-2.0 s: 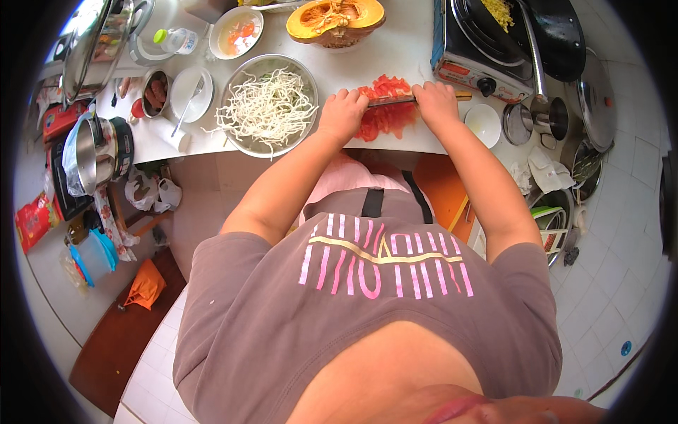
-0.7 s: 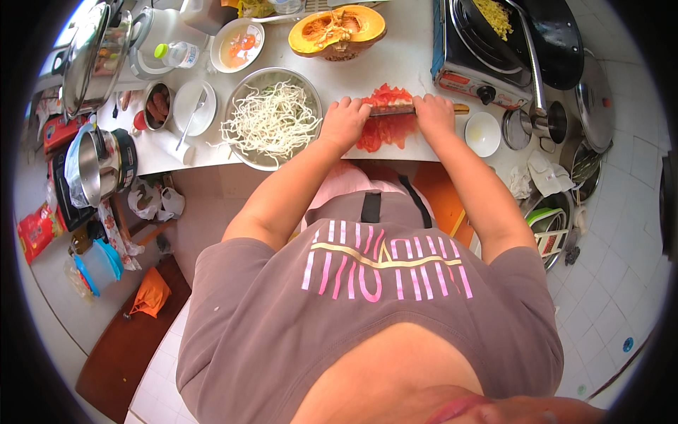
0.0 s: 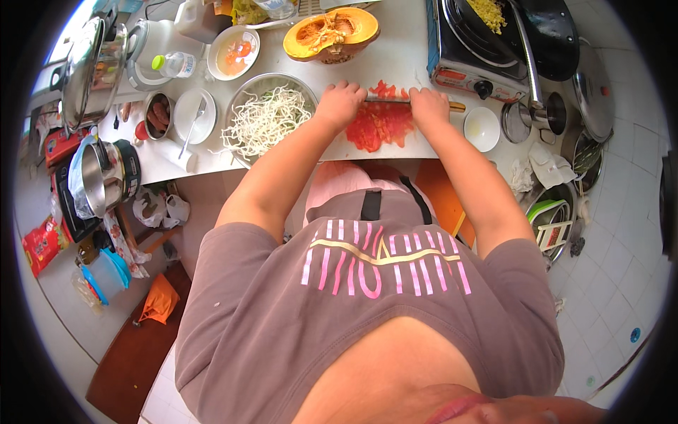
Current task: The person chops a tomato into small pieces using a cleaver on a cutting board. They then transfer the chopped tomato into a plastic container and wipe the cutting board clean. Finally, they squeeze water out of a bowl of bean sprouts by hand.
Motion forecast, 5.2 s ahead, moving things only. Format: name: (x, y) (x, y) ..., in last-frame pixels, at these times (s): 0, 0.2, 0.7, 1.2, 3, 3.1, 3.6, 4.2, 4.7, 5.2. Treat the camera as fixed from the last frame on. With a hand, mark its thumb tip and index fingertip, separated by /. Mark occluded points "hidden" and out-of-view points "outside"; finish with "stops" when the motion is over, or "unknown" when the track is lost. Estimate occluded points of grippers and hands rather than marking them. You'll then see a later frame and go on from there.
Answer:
cleaver with wooden handle: (390, 101) (390, 103) (393, 95) (392, 89) (394, 117) (387, 119) (375, 144) (372, 141) (370, 133) (370, 131)
chopped tomato pile: (381, 120) (381, 120) (381, 120) (381, 120) (369, 128) stops
left hand: (356, 104)/(356, 100) (354, 105)/(355, 101) (357, 96)/(360, 92) (356, 92)/(358, 89) (360, 137)/(358, 130) (356, 143)/(353, 131) (363, 161)/(367, 151) (364, 157)/(369, 149) (359, 157)/(366, 147) (369, 156)/(374, 147)
right hand: (417, 101)/(414, 99) (417, 104)/(415, 102) (420, 97)/(418, 97) (419, 92)/(417, 91) (410, 149)/(417, 150) (411, 148)/(419, 148) (409, 151)/(415, 148) (410, 144)/(412, 144) (402, 145)/(409, 142) (400, 147)/(407, 143)

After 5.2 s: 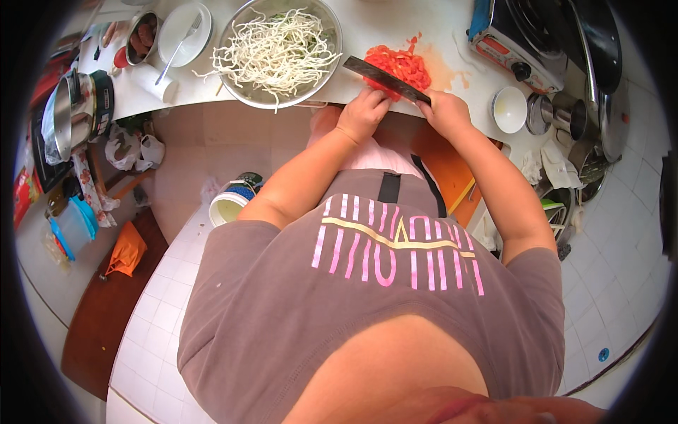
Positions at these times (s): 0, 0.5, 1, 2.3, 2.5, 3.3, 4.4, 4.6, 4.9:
cleaver with wooden handle: (389, 81) (384, 85) (381, 86) (389, 70) (387, 69) (388, 69) (395, 57) (392, 59) (384, 58)
left hand: (382, 107)/(391, 98) (382, 105)/(387, 101) (381, 102)/(385, 99) (384, 97)/(394, 89) (384, 98)/(394, 89) (386, 92)/(392, 81) (382, 77)/(381, 70) stops
right hand: (420, 105)/(427, 103) (414, 109)/(423, 109) (412, 111)/(420, 111) (422, 95)/(430, 93) (420, 94)/(427, 92) (423, 93)/(430, 91) (418, 92)/(425, 88) (413, 93)/(420, 91) (408, 91)/(416, 88)

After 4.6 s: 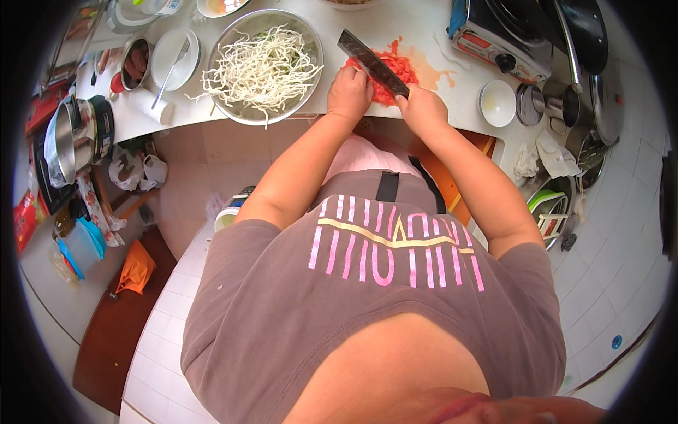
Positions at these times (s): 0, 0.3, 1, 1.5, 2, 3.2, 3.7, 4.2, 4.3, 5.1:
cleaver with wooden handle: (376, 65) (369, 65) (412, 64) (414, 60) (415, 61) (387, 60) (387, 57) (381, 61) stops
left hand: (370, 82)/(365, 79) (372, 80)/(366, 80) (362, 94)/(343, 65) (365, 90)/(342, 57) (365, 91)/(344, 59) (367, 91)/(340, 56) (367, 93)/(335, 58) (367, 95)/(339, 63) (367, 94)/(342, 66) (378, 109)/(350, 78)
right hand: (400, 97)/(407, 94) (395, 95)/(403, 92) (431, 97)/(440, 95) (432, 97)/(440, 94) (433, 95)/(441, 90) (413, 90)/(421, 89) (416, 84)/(423, 83) (411, 86)/(418, 85) stops

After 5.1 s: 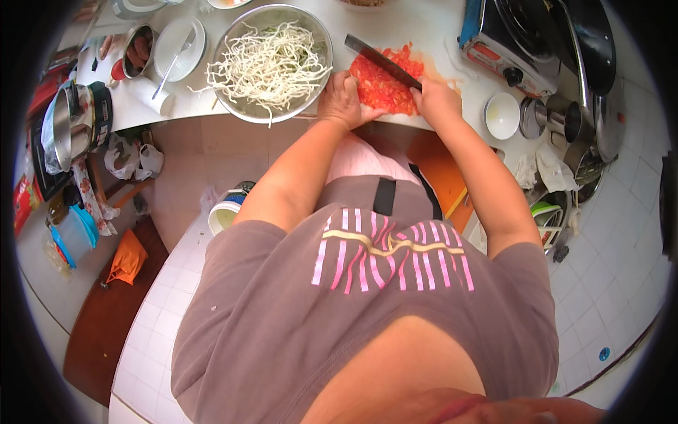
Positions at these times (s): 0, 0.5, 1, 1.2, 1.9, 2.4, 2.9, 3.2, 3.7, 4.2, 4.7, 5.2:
cleaver with wooden handle: (386, 63) (399, 58) (416, 94) (412, 89) (407, 86) (394, 85) (391, 83) (391, 80) (383, 79) (380, 81) (386, 82) (397, 86)
left hand: (382, 114)/(356, 80) (380, 112)/(355, 80) (378, 110)/(354, 80) (377, 109)/(353, 79) (371, 109)/(353, 82) (376, 109)/(369, 106) (386, 110)/(383, 109) (389, 108)/(385, 108) (356, 89)/(355, 90) (368, 87)/(365, 89) (249, 76)/(235, 77) (172, 73)/(172, 81)
right hand: (414, 90)/(422, 89) (425, 89)/(431, 85) (437, 123)/(445, 123) (434, 119)/(441, 118) (429, 122)/(436, 120) (416, 120)/(424, 118) (408, 121)/(417, 121) (406, 117)/(416, 115) (403, 115)/(412, 113) (403, 113)/(413, 110) (406, 115)/(415, 110) (411, 119)/(420, 117)

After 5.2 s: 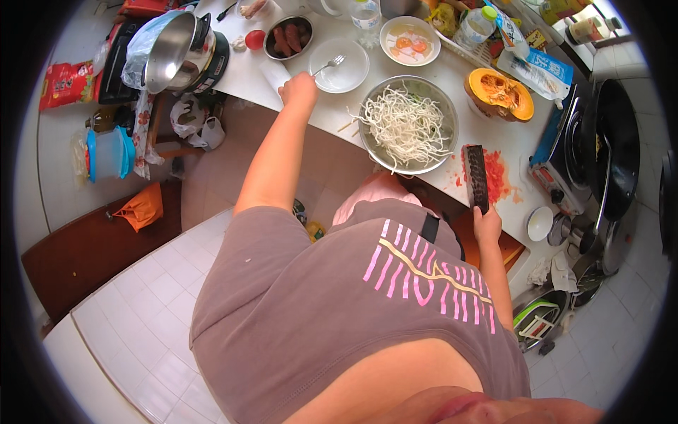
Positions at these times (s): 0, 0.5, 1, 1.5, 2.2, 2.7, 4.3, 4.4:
cleaver with wooden handle: (476, 178) (477, 179) (478, 176) (478, 172) (490, 164) (513, 173) (487, 180) (487, 180)
metal fork: (325, 66) (286, 57) (290, 41) (284, 57) (284, 57) hidden hidden hidden
clear plastic container: (339, 65) (339, 65) (339, 65) (336, 63) (323, 44) (364, 101) (445, 209) (445, 209)
left hand: (313, 78)/(306, 83) (280, 81)/(278, 84) (303, 60)/(291, 59) (308, 68)/(298, 73) (295, 55)/(293, 63) (326, 113)/(322, 118) (431, 211)/(425, 206) (431, 211)/(425, 206)
right hand: (477, 207)/(483, 207) (475, 208)/(482, 207) (477, 206)/(484, 206) (478, 203)/(484, 204) (486, 196)/(491, 198) (505, 203)/(510, 205) (494, 210)/(499, 209) (494, 210)/(500, 208)

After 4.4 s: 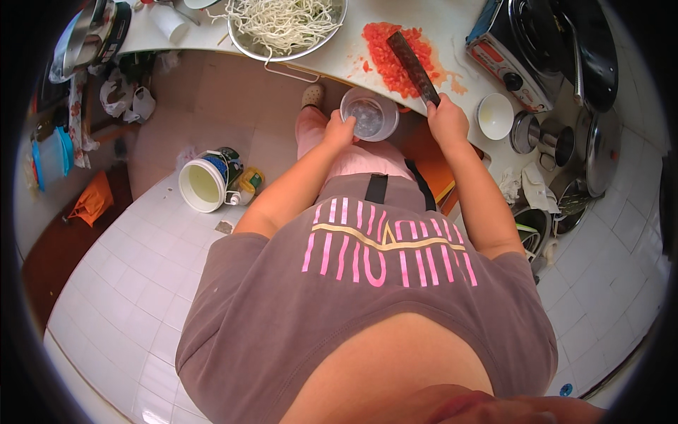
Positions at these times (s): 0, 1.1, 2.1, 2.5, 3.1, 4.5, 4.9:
cleaver with wooden handle: (414, 68) (401, 64) (432, 32) (431, 48) (457, 89) (428, 75) (428, 72)
clear plastic container: (369, 113) (372, 115) (369, 114) (379, 115) (354, 125) (334, 102) (376, 79)
left hand: (352, 118)/(347, 116) (355, 119)/(348, 115) (350, 118)/(344, 114) (363, 120)/(356, 116) (337, 132)/(330, 121) (313, 112)/(301, 100) (353, 80)/(339, 74)
right hand: (430, 103)/(439, 102) (429, 88)/(435, 87) (449, 63)/(458, 66) (439, 82)/(448, 83) (451, 115)/(450, 122) (410, 92)/(401, 98) (413, 107)/(411, 116)

